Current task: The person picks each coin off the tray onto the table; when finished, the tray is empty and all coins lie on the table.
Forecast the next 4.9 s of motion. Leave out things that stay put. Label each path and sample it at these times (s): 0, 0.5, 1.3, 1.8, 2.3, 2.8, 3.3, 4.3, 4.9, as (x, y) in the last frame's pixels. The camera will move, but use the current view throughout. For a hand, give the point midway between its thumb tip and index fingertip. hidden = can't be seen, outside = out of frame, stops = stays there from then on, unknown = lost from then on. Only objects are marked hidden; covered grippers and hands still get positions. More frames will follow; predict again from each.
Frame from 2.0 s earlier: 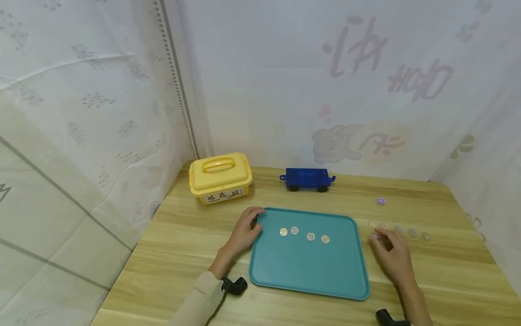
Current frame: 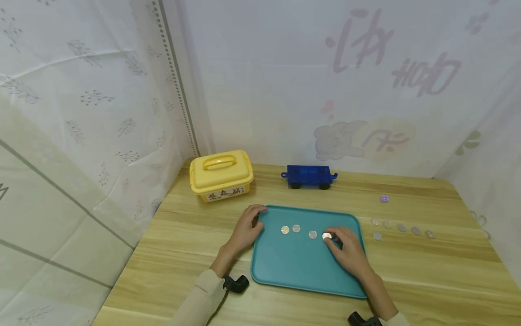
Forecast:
pale silver coin: (326, 236) (328, 237) (375, 234) (388, 237) hidden hidden hidden (389, 238) (389, 238)
right hand: (320, 239) (321, 239) (367, 235) (386, 238) (384, 239) (379, 234) (357, 234) (305, 237) (307, 237)

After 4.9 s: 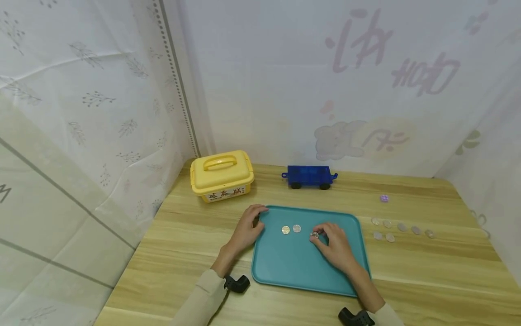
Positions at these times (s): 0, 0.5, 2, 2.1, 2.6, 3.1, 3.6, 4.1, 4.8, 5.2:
silver coin: (314, 235) (313, 236) (397, 239) stops
right hand: (307, 237) (306, 239) (394, 240) (395, 240) (396, 240) (394, 238) (353, 227) (305, 227) (291, 231) (289, 233)

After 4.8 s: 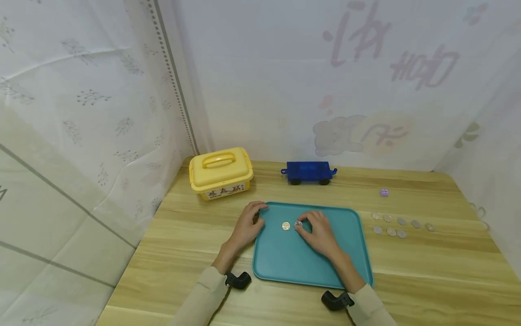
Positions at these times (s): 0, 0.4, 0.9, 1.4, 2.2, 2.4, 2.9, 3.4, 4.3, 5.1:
silver coin: (298, 224) (297, 225) (299, 226) (339, 222) (417, 238) stops
right hand: (291, 226) (289, 228) (292, 230) (333, 226) (414, 237) (412, 238) (413, 237) (368, 224) (285, 226) (281, 227)

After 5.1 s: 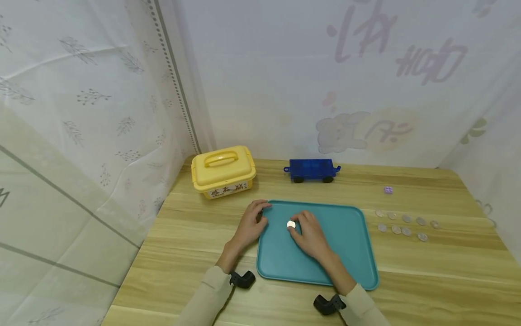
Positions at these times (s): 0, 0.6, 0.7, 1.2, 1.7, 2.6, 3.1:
gold coin: (291, 224) (291, 225) (291, 226) (342, 224) (426, 231) (437, 238) (437, 238)
right hand: (285, 226) (282, 229) (283, 230) (336, 225) (421, 231) (385, 224) (360, 223)

